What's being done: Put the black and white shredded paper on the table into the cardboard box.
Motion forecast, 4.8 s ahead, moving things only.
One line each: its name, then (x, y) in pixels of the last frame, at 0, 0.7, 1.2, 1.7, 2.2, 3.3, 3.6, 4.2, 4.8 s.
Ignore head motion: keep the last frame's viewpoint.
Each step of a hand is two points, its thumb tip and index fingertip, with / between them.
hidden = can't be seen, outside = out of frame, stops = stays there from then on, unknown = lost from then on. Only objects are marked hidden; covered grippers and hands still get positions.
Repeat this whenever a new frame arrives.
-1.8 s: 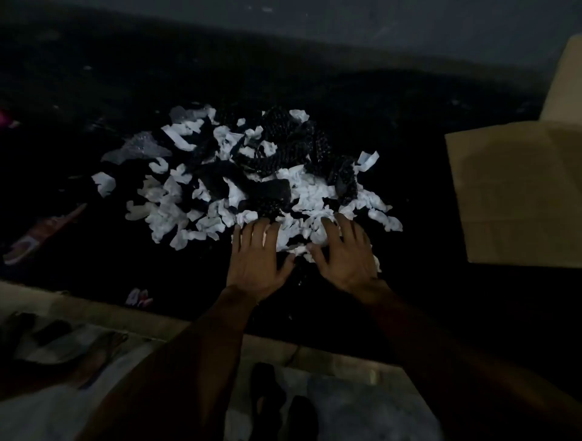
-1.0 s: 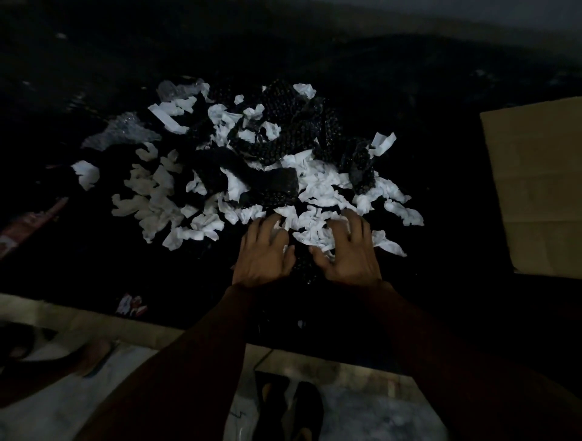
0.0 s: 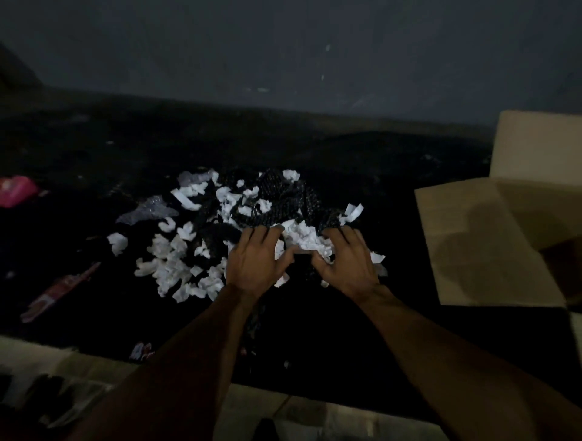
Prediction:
handful of white paper scraps: (277, 249) (356, 144) outside outside outside outside outside hidden hidden
handful of black and white scraps: (316, 244) (449, 133) outside outside outside outside outside outside hidden
left hand: (290, 247)/(277, 231) (378, 141)/(352, 115) outside outside outside outside outside (373, 265)/(325, 219) (165, 291)/(142, 271)
right hand: (314, 253)/(325, 235) (437, 148)/(457, 139) outside outside outside outside outside (427, 245)/(442, 206) (210, 267)/(226, 238)

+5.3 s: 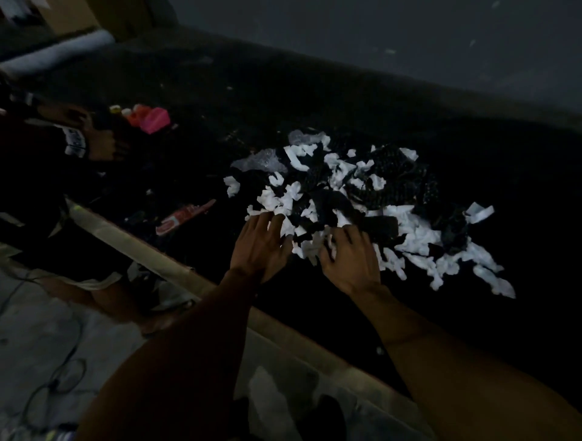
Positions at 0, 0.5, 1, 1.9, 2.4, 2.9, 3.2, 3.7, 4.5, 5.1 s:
handful of white paper scraps: hidden (246, 214) (246, 214) (262, 216) (260, 214) (259, 225) (254, 214) (271, 232) (267, 101) (378, 67)
handful of black and white scraps: hidden hidden (310, 246) (313, 249) (307, 244) (312, 251) (310, 251) (320, 255) (371, 153) (490, 135)
left hand: (289, 237)/(279, 221) (258, 232)/(264, 213) (282, 241)/(288, 209) (274, 237)/(282, 221) (273, 232)/(283, 222) (268, 228)/(278, 222) (275, 226)/(281, 215) (280, 245)/(281, 239) (316, 132)/(310, 117) (426, 113)/(416, 85)
right hand: (325, 245)/(333, 237) (281, 246)/(298, 234) (296, 242)/(323, 228) (291, 244)/(319, 239) (302, 244)/(313, 234) (310, 248)/(313, 235) (304, 243)/(314, 239) (316, 247)/(320, 244) (348, 145)/(369, 134) (471, 117)/(518, 97)

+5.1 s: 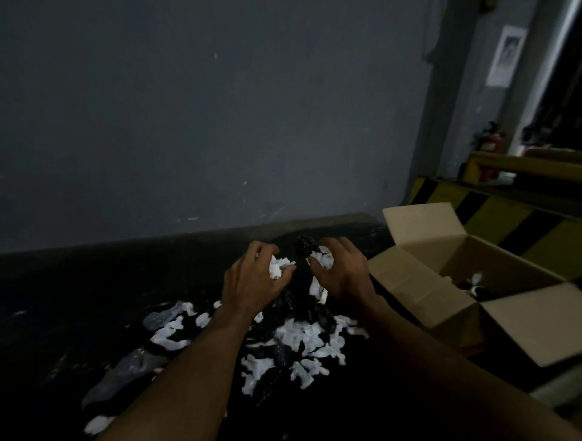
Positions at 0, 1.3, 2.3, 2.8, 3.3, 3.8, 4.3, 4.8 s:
handful of white paper scraps: (280, 266) (494, 221) (463, 259) (469, 275) (469, 275) hidden hidden hidden
handful of black and white scraps: (319, 262) (490, 228) (446, 265) (442, 282) (442, 282) hidden hidden hidden
left hand: (292, 267)/(276, 256) (487, 227)/(470, 219) (454, 264)/(436, 257) (443, 260)/(427, 256) (461, 242)/(440, 239) (440, 272)/(415, 268) (394, 356)/(357, 343) (329, 366)/(303, 357)
right hand: (311, 260)/(321, 245) (497, 225)/(502, 220) (461, 257)/(458, 253) (459, 254)/(455, 256) (465, 239)/(458, 237) (438, 258)/(424, 252) (392, 332)/(376, 316) (336, 341)/(330, 326)

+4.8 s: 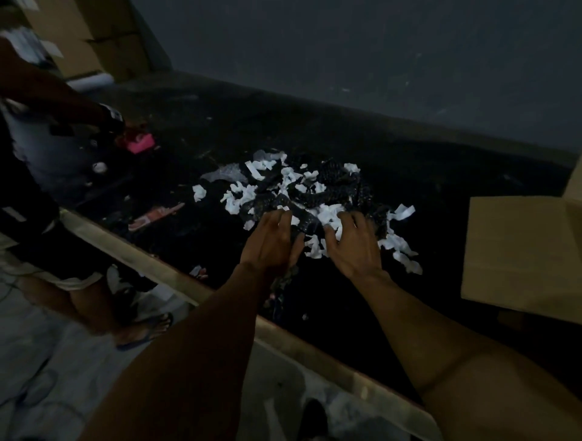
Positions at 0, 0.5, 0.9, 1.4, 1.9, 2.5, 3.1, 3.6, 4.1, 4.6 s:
handful of white paper scraps: hidden hidden (347, 223) (349, 222) (361, 228) (359, 240) (353, 234) (342, 241) (339, 247) (340, 208)
handful of black and white scraps: hidden hidden (387, 230) (382, 224) (392, 233) (393, 243) (376, 245) (367, 247) (365, 251) (378, 230)
left hand: (300, 235)/(286, 215) (308, 232)/(300, 218) (342, 234)/(341, 215) (351, 238)/(353, 226) (362, 233)/(359, 226) (356, 247)/(353, 240) (347, 235)/(349, 233) (348, 247)/(340, 241) (348, 255)/(338, 240) (340, 214)/(340, 197)
right hand: (329, 228)/(341, 217) (337, 227)/(344, 224) (376, 234)/(383, 230) (377, 224)/(380, 216) (394, 234)/(398, 237) (386, 249)/(394, 236) (373, 243)/(378, 240) (360, 247)/(371, 242) (361, 247)/(366, 246) (367, 230)/(374, 221)

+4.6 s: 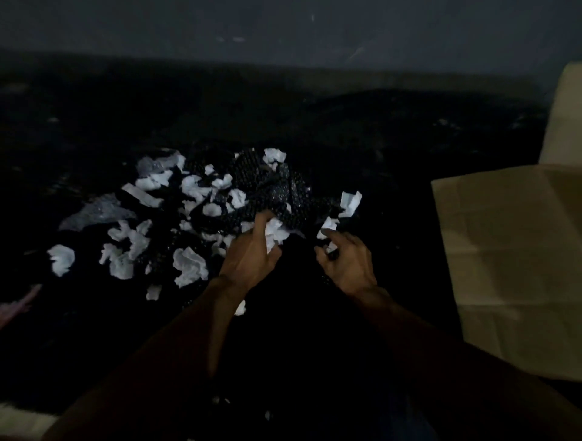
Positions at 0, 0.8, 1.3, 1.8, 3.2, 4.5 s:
handful of white paper scraps: (274, 235) (243, 143) (486, 164) outside outside hidden
handful of black and white scraps: (330, 247) (349, 146) outside outside outside hidden
left hand: (277, 241)/(271, 217) (268, 151)/(245, 121) (510, 189)/(485, 140) outside outside (344, 319)/(313, 304)
right hand: (317, 250)/(322, 234) (319, 148)/(349, 131) outside outside outside (479, 276)/(470, 244)

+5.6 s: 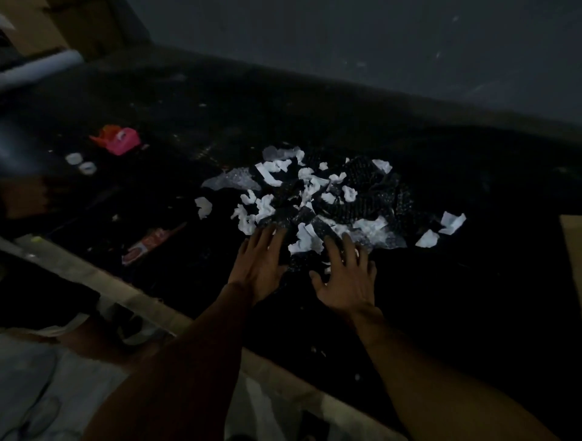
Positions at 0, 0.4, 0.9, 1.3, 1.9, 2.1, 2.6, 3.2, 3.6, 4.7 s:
handful of mostly black scraps: hidden hidden (281, 236) (278, 233) (272, 238) (271, 238) (283, 204) (306, 128) (320, 114) outside
handful of black and white scraps: hidden hidden (310, 250) (309, 255) (316, 262) (315, 266) (334, 234) (376, 147) (421, 130) hidden
left hand: (283, 268)/(283, 228) (295, 227)/(307, 207) (278, 237)/(286, 234) (279, 250)/(279, 240) (276, 243)/(271, 243) (276, 244)/(274, 235) (293, 203)/(291, 199) (322, 128)/(314, 111) (339, 111)/(330, 94) unknown
right hand: (312, 271)/(329, 236) (293, 252)/(316, 225) (304, 256)/(315, 243) (297, 254)/(309, 250) (302, 256)/(315, 258) (305, 257)/(314, 260) (324, 219)/(333, 235) (357, 130)/(379, 126) (397, 105)/(424, 101) unknown

